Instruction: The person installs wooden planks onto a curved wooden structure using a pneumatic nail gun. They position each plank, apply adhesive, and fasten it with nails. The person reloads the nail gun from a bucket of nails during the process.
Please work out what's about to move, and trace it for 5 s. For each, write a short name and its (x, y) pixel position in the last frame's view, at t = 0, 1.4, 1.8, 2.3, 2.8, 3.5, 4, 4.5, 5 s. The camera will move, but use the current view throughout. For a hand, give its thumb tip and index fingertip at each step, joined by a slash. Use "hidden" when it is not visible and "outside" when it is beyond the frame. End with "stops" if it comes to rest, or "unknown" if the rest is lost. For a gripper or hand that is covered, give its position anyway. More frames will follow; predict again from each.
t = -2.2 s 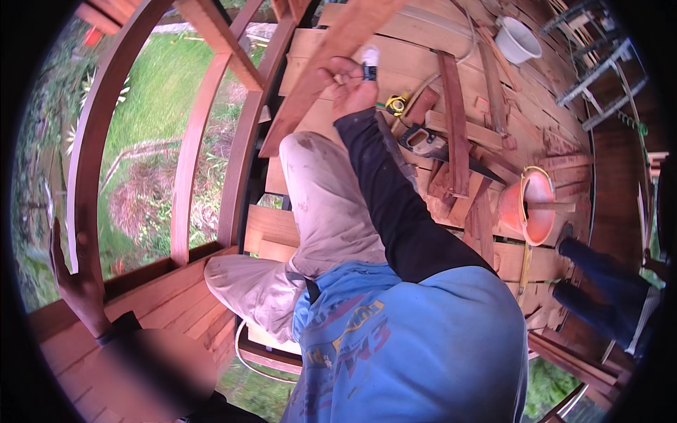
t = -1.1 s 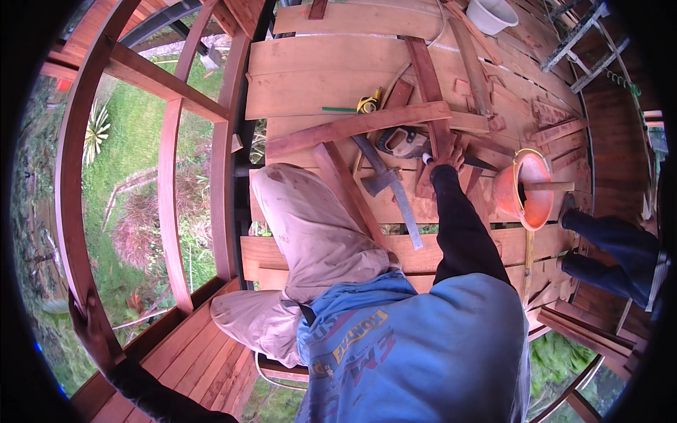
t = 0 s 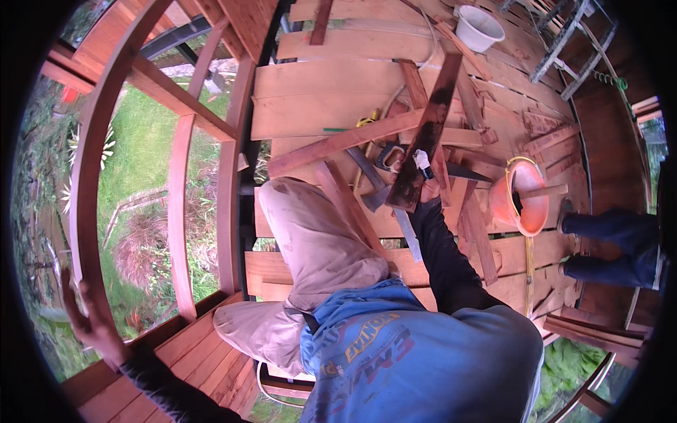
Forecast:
dark brown wooden plank: (428, 131) (112, 312) (141, 332) (156, 336) (158, 337) (158, 335) stops
left hand: (77, 285)/(62, 270) (160, 303)/(162, 288) (110, 365)/(96, 350) (96, 338)/(89, 328) (107, 349)/(105, 343) stops
right hand: (431, 159)/(408, 148) (130, 309)/(121, 300) (156, 310)/(153, 306) (167, 314)/(163, 313) (162, 319)/(160, 315) (160, 317)/(157, 314) (163, 307)/(160, 305) stops

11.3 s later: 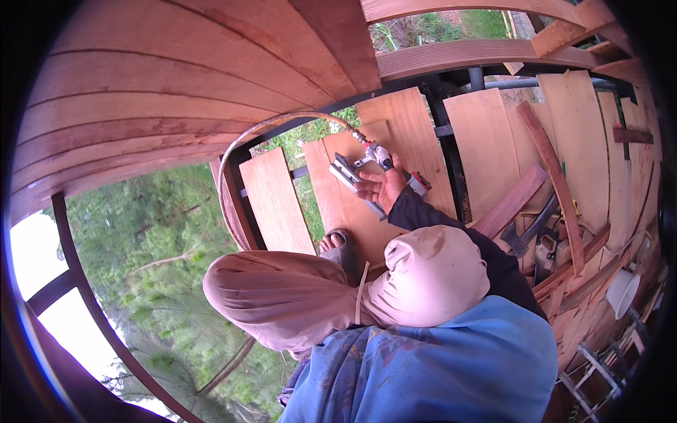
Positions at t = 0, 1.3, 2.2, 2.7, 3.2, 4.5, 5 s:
dark brown wooden plank: hidden (348, 12) (346, 23) outside outside outside outside
pneumatic nail gun with air hose: (383, 178) (457, 160) (486, 186) (469, 172) (481, 48) (401, 35) outside
right hand: (387, 160)/(389, 159) (481, 165)/(472, 157) (494, 178)/(484, 177) (490, 162)/(477, 160) (445, 72)/(423, 17) (356, 64)/(342, 19) (543, 18)/outside

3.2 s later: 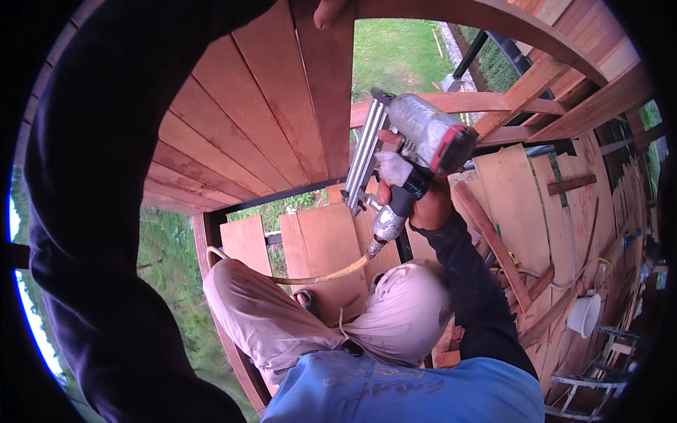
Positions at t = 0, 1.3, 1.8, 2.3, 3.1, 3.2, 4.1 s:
dark brown wooden plank: (330, 90) (323, 72) (326, 69) (325, 62) (322, 66) (321, 63) (312, 58)
pneumatic nail gun with air hose: (407, 153) (370, 147) (409, 124) (415, 110) (415, 100) (417, 97) (409, 57)
left hand: (323, 26)/outside (313, 108)/(300, 109) (316, 103)/(304, 108) (312, 103)/(303, 106) stops
right hand: (389, 167)/(382, 137) (349, 162)/(342, 133) (429, 140)/(383, 96) (452, 122)/(388, 76) (458, 111)/(382, 72) (460, 111)/(382, 71) (418, 56)/(360, 40)

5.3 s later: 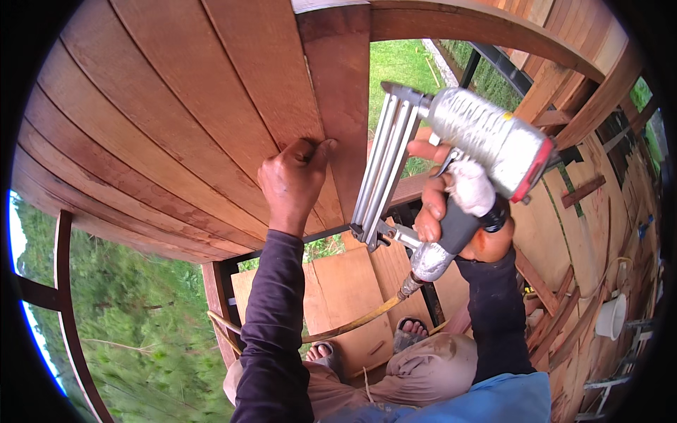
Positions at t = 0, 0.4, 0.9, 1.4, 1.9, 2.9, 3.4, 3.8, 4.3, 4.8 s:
pneumatic nail gun with air hose: (450, 164) (419, 217) (413, 277) (424, 283) (433, 252) (501, 9) (496, 12) (497, 35) (468, 169) (455, 180)
right hand: (475, 176)/(417, 147) (416, 220)/(396, 207) (411, 267)/(408, 273) (426, 278)/(423, 280) (432, 254)/(430, 251) outside outside/(498, 7) outside/(474, 14) (480, 183)/(456, 157) (452, 204)/(438, 174)

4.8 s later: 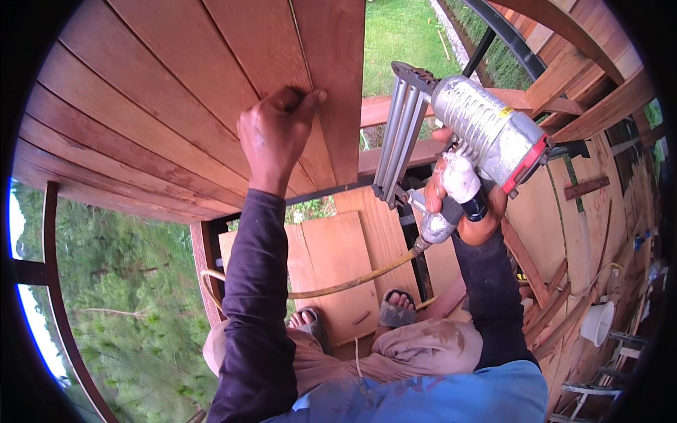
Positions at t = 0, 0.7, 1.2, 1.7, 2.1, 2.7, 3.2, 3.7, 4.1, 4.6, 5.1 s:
pneumatic nail gun with air hose: (460, 146) (415, 199) (382, 182) (379, 184) (372, 192) (376, 190) (380, 193) (432, 153) (452, 94) (454, 68) (453, 73)
right hand: (454, 173)/(441, 138) (410, 197)/(404, 192) (369, 197)/(368, 183) (368, 196)/(366, 179) (363, 203)/(361, 196) (365, 196)/(363, 194) (367, 198)/(366, 195) (433, 174)/(416, 145) (444, 142)/(431, 98) (416, 129)/(427, 80) (407, 131)/(423, 83)

